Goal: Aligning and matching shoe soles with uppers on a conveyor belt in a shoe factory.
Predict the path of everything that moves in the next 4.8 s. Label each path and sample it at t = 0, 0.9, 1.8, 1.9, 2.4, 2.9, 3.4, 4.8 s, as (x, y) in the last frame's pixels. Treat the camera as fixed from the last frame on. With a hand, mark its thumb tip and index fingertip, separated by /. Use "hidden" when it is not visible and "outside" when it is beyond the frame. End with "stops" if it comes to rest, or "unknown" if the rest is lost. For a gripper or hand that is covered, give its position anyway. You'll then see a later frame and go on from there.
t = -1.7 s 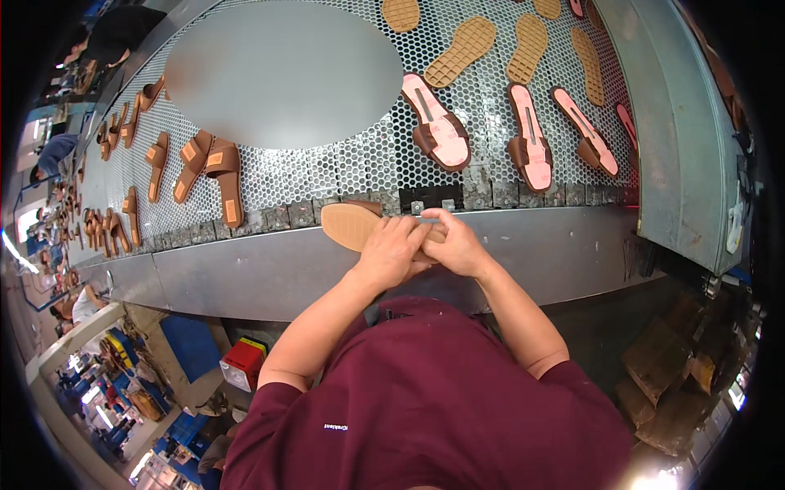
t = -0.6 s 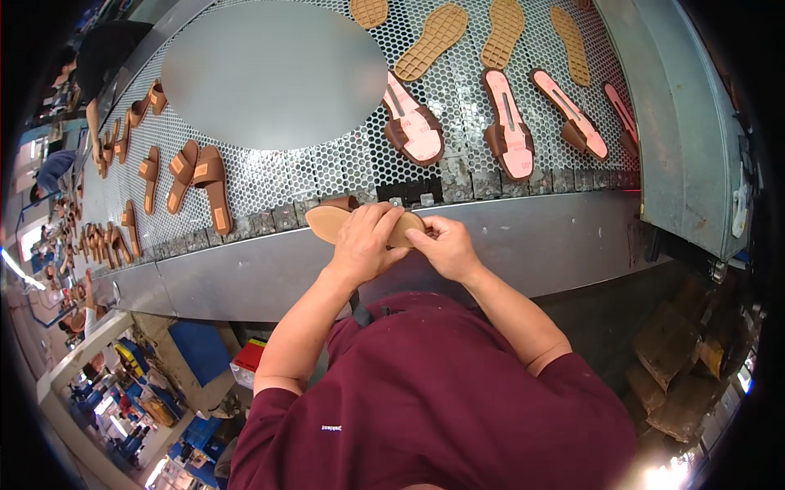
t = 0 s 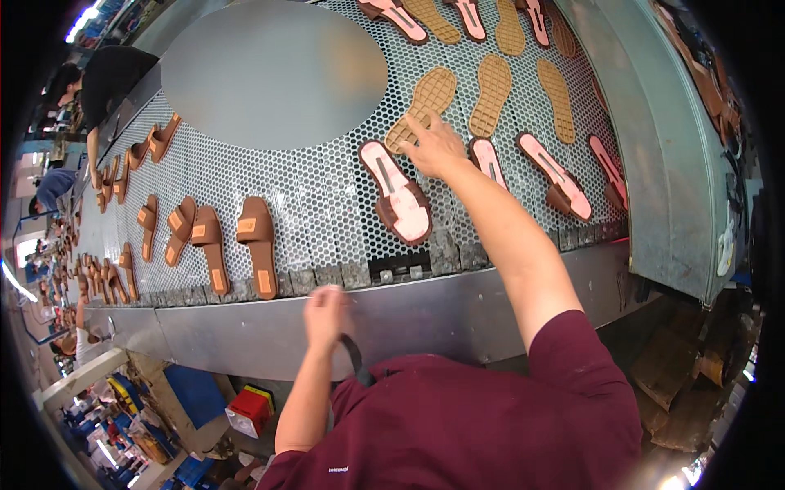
brown sandal upper with pink underside: (395, 191) (385, 271) (406, 255) (408, 257) (418, 266) (428, 274) (426, 271) (452, 264)
tan rubber sole: (422, 108) (458, 255) (431, 301) (433, 300) (440, 302) (443, 300) (443, 295) (476, 289)
left hand: (335, 289)/(338, 288) (347, 253)/(355, 243) (414, 273)/(406, 258) (416, 271)/(409, 258) (416, 270)/(416, 262) (405, 292)/(388, 272) (480, 316)/(485, 279) (495, 305)/(500, 271)
right hand: (405, 145)/(413, 117) (460, 267)/(448, 256) (431, 307)/(425, 306) (432, 307)/(426, 306) (435, 304)/(432, 304) (469, 306)/(467, 293) (487, 286)/(481, 269) (518, 275)/(502, 282)

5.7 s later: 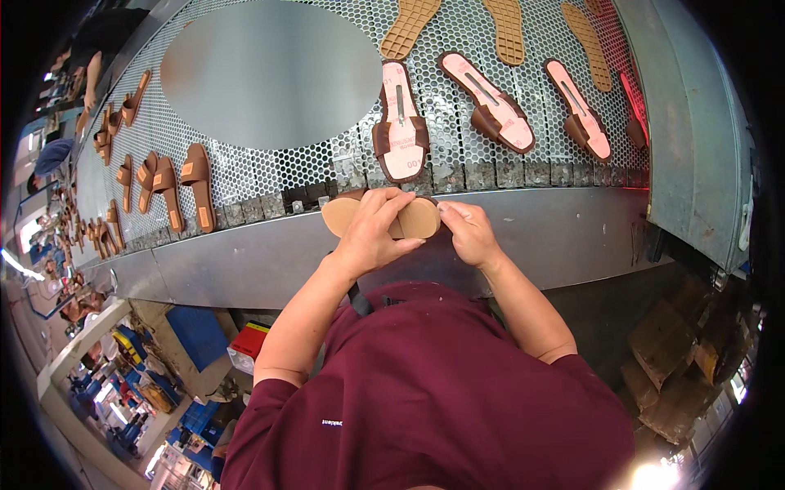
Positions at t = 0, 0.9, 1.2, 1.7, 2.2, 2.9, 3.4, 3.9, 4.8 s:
brown sandal upper with pink underside: (356, 195) (419, 219) (419, 219) (398, 214) (371, 210) (280, 121) stops
tan rubber sole: (378, 218) (418, 236) (419, 238) (380, 211) hidden hidden hidden hidden hidden
left hand: (415, 241)/(412, 195) (410, 245)/(400, 225) (413, 249)/(398, 229) (395, 244)/(389, 206) (334, 222)/(361, 205) (275, 278)/(283, 276) unknown
right hand: (443, 205)/(426, 214) (464, 225)/(457, 218) (466, 218)/(459, 212) (435, 172)/(427, 169) (411, 278)/(396, 268) (291, 67)/(297, 37) outside outside outside

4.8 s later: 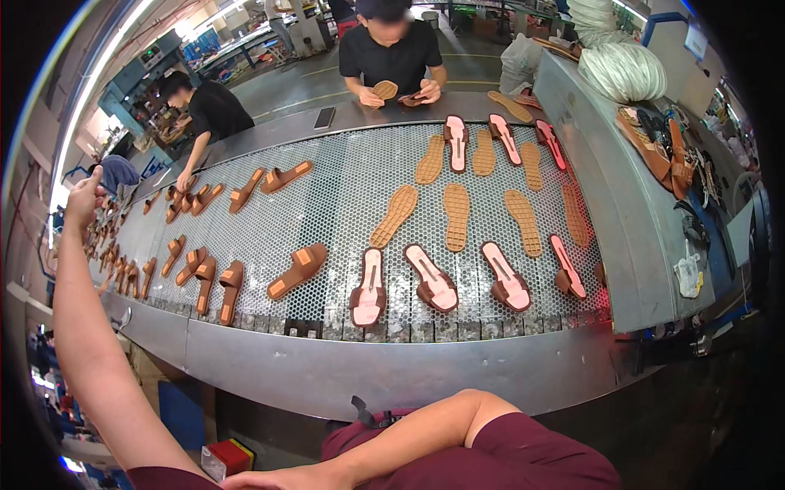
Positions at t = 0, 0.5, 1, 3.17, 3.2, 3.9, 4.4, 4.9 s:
brown sandal upper with pink underside: (369, 287) (369, 287) (369, 287) (341, 311) (343, 314) (402, 332) (409, 330) (432, 353)
tan rubber sole: (394, 216) (394, 216) (394, 216) (408, 211) (412, 218) (428, 359) (432, 360) (438, 360)
left hand: (99, 166)/(98, 184) (105, 185)/(105, 201) (122, 201)/(119, 216) (319, 303)/(325, 297) (319, 301)/(326, 296) (412, 339)/(411, 328) (422, 337)/(420, 333) (425, 338)/(426, 337)
right hand: outside outside outside (407, 223)/(399, 219) (413, 233)/(404, 228) (434, 372)/(433, 372) (439, 371)/(438, 373) (444, 371)/(444, 373)

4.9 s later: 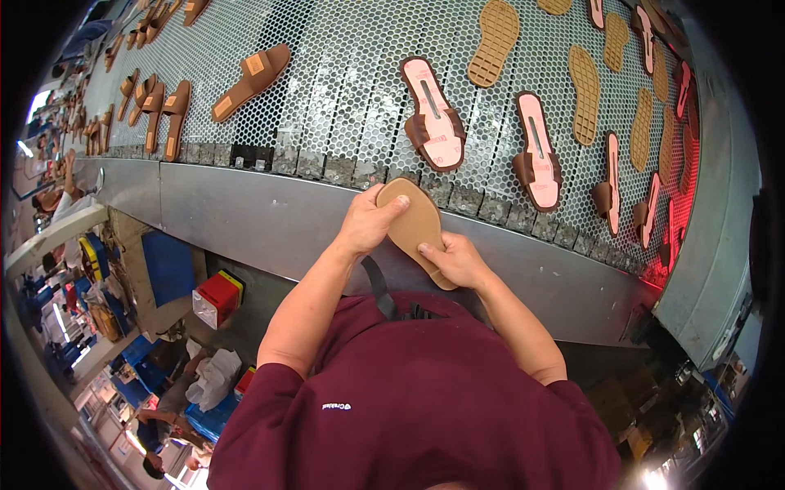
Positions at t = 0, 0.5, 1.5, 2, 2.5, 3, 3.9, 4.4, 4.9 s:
brown sandal upper with pink underside: (411, 221) (436, 264) (409, 219) (414, 214) (310, 148) (305, 122) stops
tan rubber sole: (417, 230) (422, 244) (437, 246) (448, 246) hidden hidden hidden hidden hidden
brown sandal upper with pink underside: (432, 114) (432, 114) (432, 114) (432, 114) (432, 114) (432, 114) (445, 211) (473, 204) (473, 209)
tan rubber sole: (493, 43) (493, 43) (493, 43) (493, 43) (493, 43) (492, 44) (546, 178) (493, 251) (496, 253)
left hand: (405, 198)/(408, 194) (412, 253)/(408, 212) (461, 268)/(463, 226) (465, 260)/(473, 226) (331, 182)/(273, 165) (311, 172)/(301, 179) (423, 166)/(427, 161) (493, 225)/(483, 197) (496, 222)/(490, 209)
right hand: (421, 247)/(421, 245) (461, 242)/(462, 233) (488, 232)/(470, 241) (478, 245)/(473, 240) (474, 196)/(495, 150) (475, 85)/(494, 55) (547, 206)/(532, 188) (494, 265)/(487, 257) (495, 266)/(489, 259)

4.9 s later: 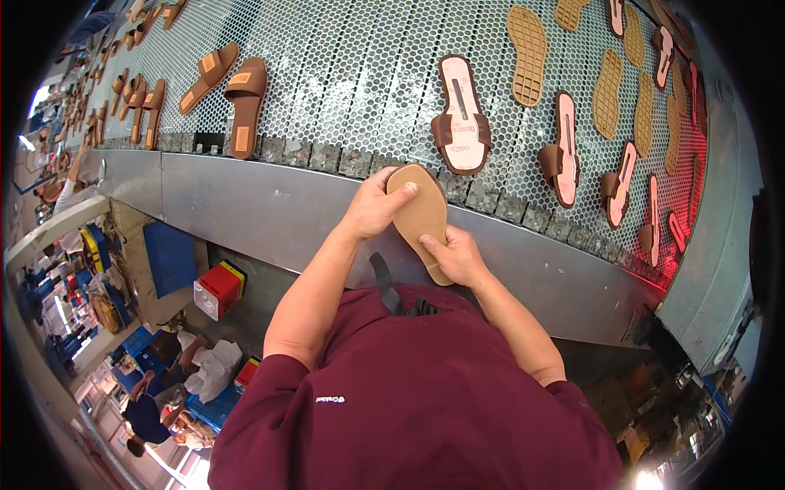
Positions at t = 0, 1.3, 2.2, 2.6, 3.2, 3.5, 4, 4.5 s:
brown sandal upper with pink underside: (392, 175) (424, 196) (431, 200) (386, 149) (311, 98) stops
tan rubber sole: (421, 223) (452, 231) (464, 234) (418, 156) hidden hidden hidden hidden
brown sandal upper with pink underside: (461, 114) (461, 114) (461, 114) (461, 114) (462, 120) (440, 131) (499, 229) (509, 201)
tan rubber sole: (527, 55) (527, 55) (527, 55) (527, 55) (526, 54) (569, 112) (522, 245) (509, 250)
left hand: (414, 187)/(414, 176) (477, 260)/(491, 222) (481, 257)/(493, 220) (402, 197)/(388, 173) (457, 163)/(455, 160) (384, 130)/(382, 123) (495, 198)/(489, 187) (512, 221)/(502, 202)
right hand: (423, 239)/(421, 232) (508, 227)/(507, 213) (492, 243)/(488, 234) (512, 191)/(531, 156) (512, 66)/(532, 55) (573, 105)/(557, 74) (518, 258)/(510, 248) (505, 261)/(500, 252)

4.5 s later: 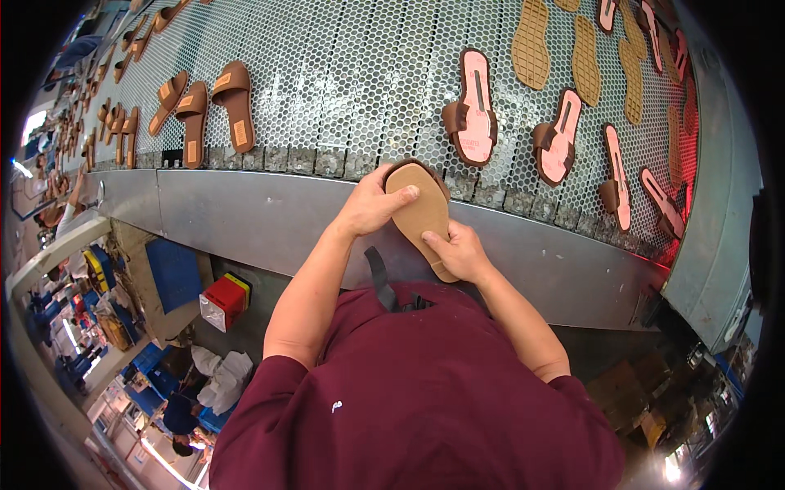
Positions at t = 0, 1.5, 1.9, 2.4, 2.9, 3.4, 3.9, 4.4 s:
brown sandal upper with pink underside: (405, 167) (418, 195) (425, 193) (437, 196) (433, 174) (344, 102) stops
tan rubber sole: (421, 220) (441, 227) (452, 224) (466, 227) (459, 208) hidden hidden hidden
brown sandal upper with pink underside: (472, 107) (472, 107) (472, 107) (472, 107) (472, 107) (472, 107) (458, 118) (499, 228)
tan rubber sole: (531, 43) (531, 43) (531, 43) (531, 43) (531, 43) (529, 40) (620, 74) (547, 254)
left hand: (417, 189)/(413, 173) (485, 253)/(495, 215) (482, 252)/(490, 209) (490, 252)/(500, 213) (461, 230)/(465, 197) (438, 191)/(426, 180) (389, 117)/(391, 106) (476, 186)/(482, 185)
right hand: (426, 235)/(424, 227) (484, 231)/(486, 214) (507, 223)/(488, 224) (507, 233)/(494, 232) (507, 233)/(519, 190) (514, 92)/(524, 60) (681, 79)/(669, 68) (545, 278)/(531, 266)

